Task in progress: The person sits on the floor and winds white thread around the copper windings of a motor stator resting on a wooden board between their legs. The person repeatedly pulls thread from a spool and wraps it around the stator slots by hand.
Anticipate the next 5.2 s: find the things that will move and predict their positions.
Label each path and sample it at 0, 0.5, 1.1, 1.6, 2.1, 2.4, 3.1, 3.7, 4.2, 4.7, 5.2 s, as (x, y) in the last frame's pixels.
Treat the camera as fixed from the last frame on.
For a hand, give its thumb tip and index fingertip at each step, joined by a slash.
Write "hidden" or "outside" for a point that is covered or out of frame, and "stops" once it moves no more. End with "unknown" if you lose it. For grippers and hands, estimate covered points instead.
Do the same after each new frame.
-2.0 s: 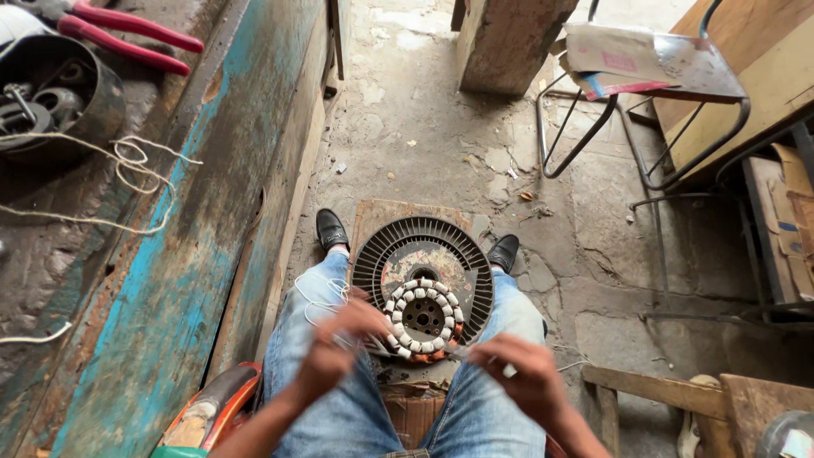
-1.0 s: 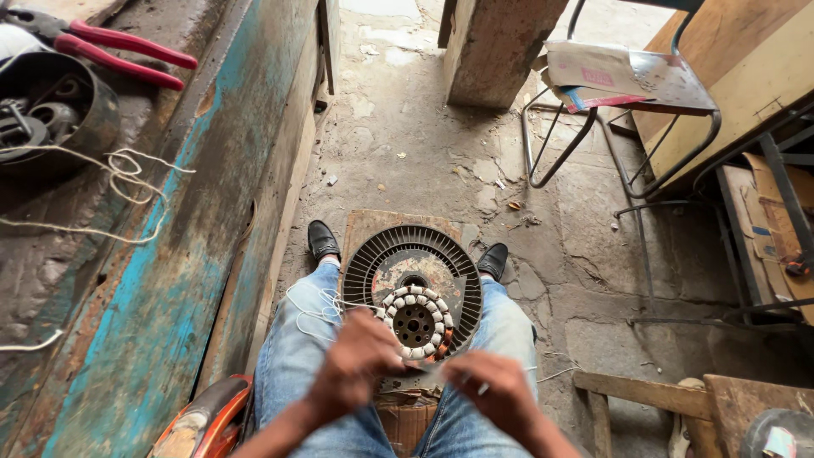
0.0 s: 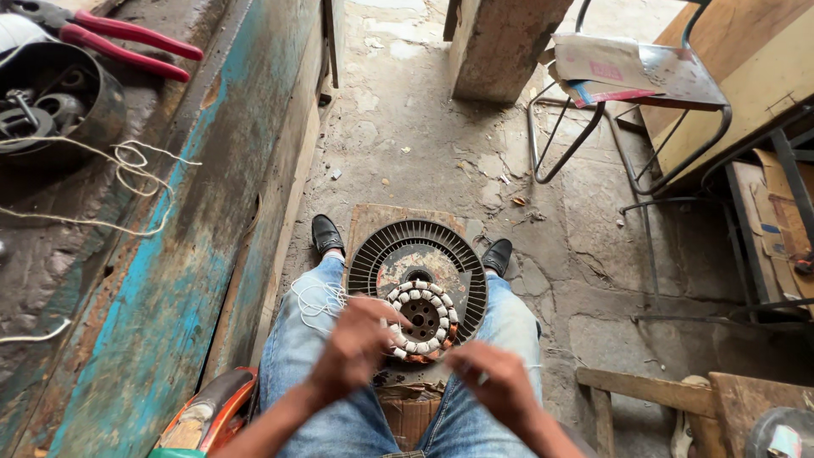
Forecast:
white binding thread: (328, 300) (330, 301) (347, 299) (332, 301) (338, 304) (364, 292) (334, 307) (339, 310) (330, 304) (332, 306) (324, 301)
left hand: (385, 340)/(390, 341) (393, 349)/(400, 350) (357, 312)/(368, 316) (392, 352)/(397, 352) (411, 370)/(416, 366) (296, 278)/(308, 273) (414, 372)/(421, 378) outside/(426, 457) (420, 382)/(418, 365) (419, 380)/(423, 375) (386, 329)/(389, 331)
right hand: (456, 364)/(453, 356) (442, 372)/(443, 366) (456, 361)/(453, 352) (446, 377)/(446, 370) (439, 387)/(442, 379) (483, 337)/(482, 330) (479, 341)/(452, 333) (589, 294)/(585, 278) (455, 372)/(446, 359) (451, 376)/(456, 369) (440, 367)/(448, 365)

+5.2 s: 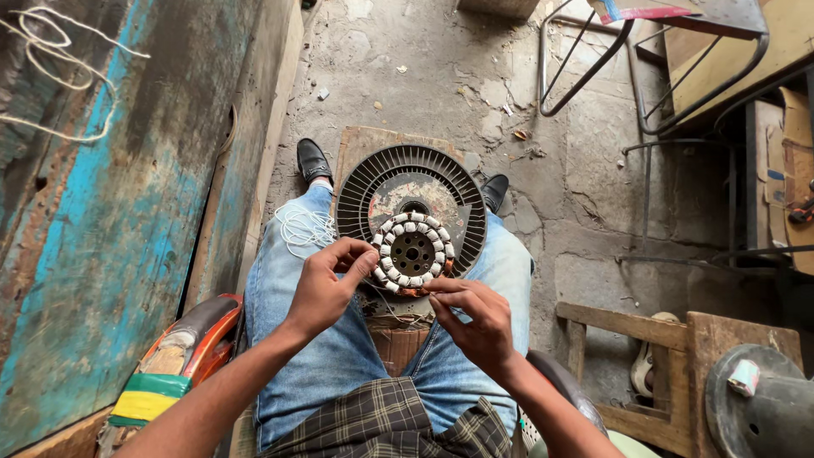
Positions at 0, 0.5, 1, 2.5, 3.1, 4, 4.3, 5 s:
white binding thread: (310, 230) (315, 230) (313, 230) (328, 238) (448, 288) (417, 295) (524, 279) (455, 282)
left hand: (377, 262)/(379, 263) (394, 282)/(389, 277) (402, 303)/(403, 299) (400, 299)/(392, 314) (390, 280)/(387, 293) (393, 295)/(388, 307) stops
right hand: (431, 300)/(439, 299) (429, 291)/(436, 289) (414, 280)/(414, 264) (509, 311)/(508, 289) (635, 266)/(655, 259) (479, 357)/(454, 340) (775, 259)/outside (520, 270)/(532, 236)

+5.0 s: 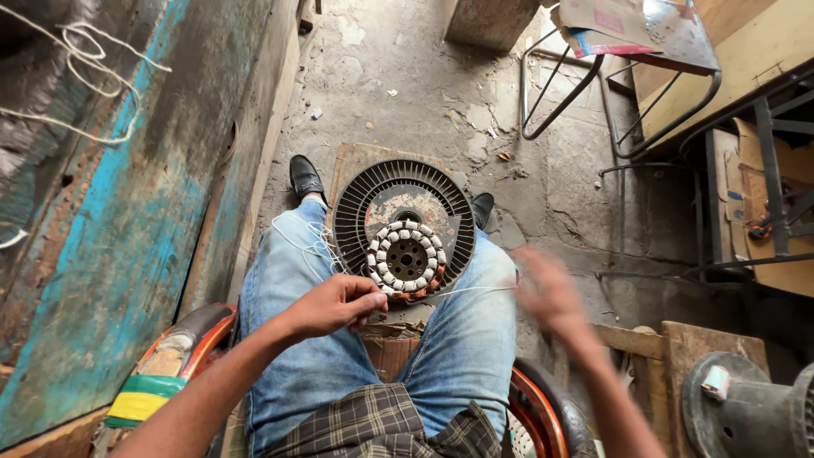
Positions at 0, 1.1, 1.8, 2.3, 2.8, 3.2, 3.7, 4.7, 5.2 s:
white binding thread: (445, 293) (411, 308) (409, 307) (469, 304) (553, 293) (513, 306) (570, 307) (420, 289) (410, 272)
left hand: (385, 299)/(383, 315) (373, 333)/(382, 336) (379, 338)/(384, 339) (378, 325)/(378, 332) (371, 328)/(372, 331) (375, 342)/(376, 344) (377, 324)/(385, 325) (381, 291)/(389, 273) (385, 299)/(386, 290)
right hand: (506, 282)/(517, 249) (462, 367)/(453, 359) (454, 356)/(445, 344) (584, 290)/(616, 265) (635, 292)/(639, 289) (450, 333)/(450, 297) (766, 320)/(770, 315) (398, 313)/(401, 306) (403, 278)/(413, 282)

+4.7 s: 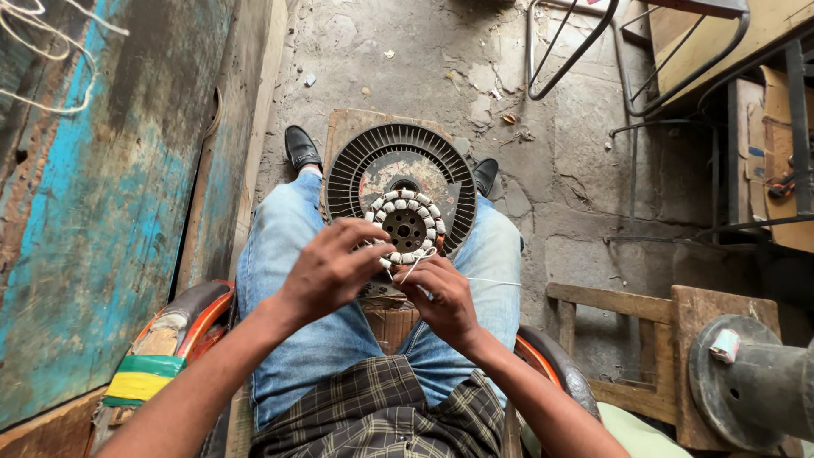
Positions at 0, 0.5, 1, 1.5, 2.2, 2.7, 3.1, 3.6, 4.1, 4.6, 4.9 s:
white binding thread: (420, 261) (410, 243) (409, 249) (400, 300) (445, 336) (460, 363) (371, 330) (378, 309) (385, 288) (351, 247) (345, 296)
left hand: (380, 264)/(387, 245) (385, 272)/(385, 262) (384, 275)/(393, 262) (387, 276)/(392, 266) (383, 276)/(390, 264) (384, 280)/(390, 269) (387, 286)/(394, 271) (387, 272)/(383, 269) (377, 256)/(380, 262) (297, 199)/(297, 188) (268, 223)/(285, 221)
right hand: (399, 285)/(401, 278) (403, 250)/(413, 254) (418, 240)/(427, 231) (418, 365)/(401, 352) (373, 325)/(363, 325) (420, 296)/(442, 247) (371, 371)/(352, 359) (377, 359)/(375, 345) (396, 324)/(393, 316) (441, 297)/(437, 286) (402, 323)/(401, 313)

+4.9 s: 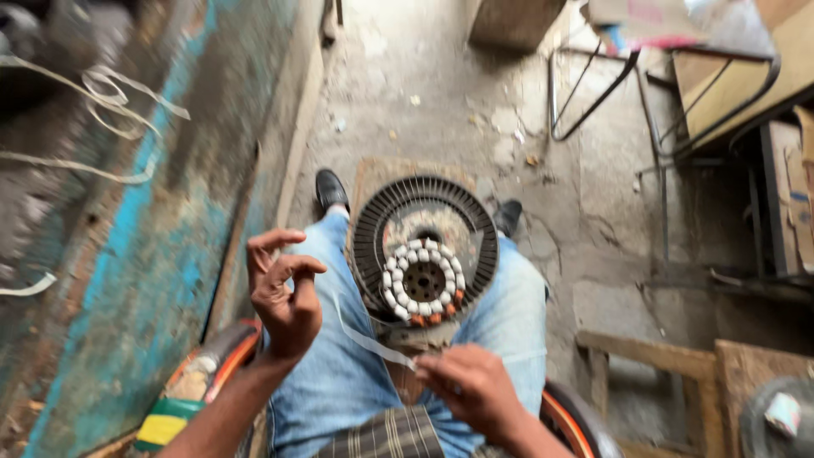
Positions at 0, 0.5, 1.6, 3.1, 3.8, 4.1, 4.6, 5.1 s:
white binding thread: (366, 342) (417, 346) (353, 265) (366, 252) (354, 266) (321, 267) stops
left hand: (296, 268)/(313, 266) (416, 366)/(426, 349) (405, 330)/(403, 294) (314, 231)/(320, 225) (362, 266)/(354, 240) (374, 290)/(387, 297) (398, 321)/(414, 320) (420, 356)/(425, 360)
right hand: (422, 372)/(422, 361) (435, 359)/(437, 351) (456, 351)/(455, 340) (486, 309)/(487, 301) (469, 325)/(469, 316) (465, 331)/(466, 322) (462, 337)/(464, 329) (447, 349)/(449, 340)

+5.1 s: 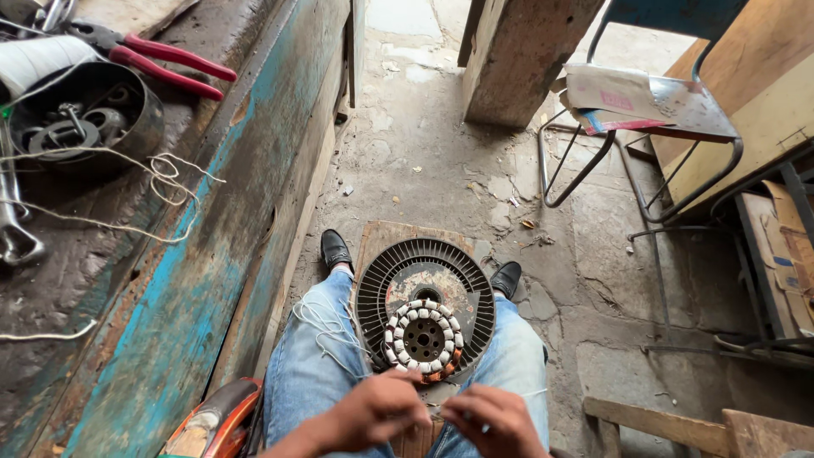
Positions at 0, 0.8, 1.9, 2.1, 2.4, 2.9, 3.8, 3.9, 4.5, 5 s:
white binding thread: (328, 328) (360, 309) (345, 315) (332, 327) (347, 323) (350, 320) (335, 331) stops
left hand: (421, 419)/(426, 424) (312, 293)/(318, 286) (373, 336)/(362, 300) (419, 395)/(419, 407) (365, 326)/(355, 300) (351, 316)/(337, 289) (405, 418)/(394, 420) outside/(413, 450) (431, 439)/(433, 395) (433, 412)/(417, 408)
right hand: (448, 413)/(450, 403) (492, 367)/(492, 358) (472, 382)/(475, 373) (450, 416)/(452, 404) (463, 389)/(464, 379) (472, 383)/(473, 373) (517, 349)/(514, 331) (516, 351)/(509, 333) (435, 439)/(437, 412) (458, 412)/(457, 400)

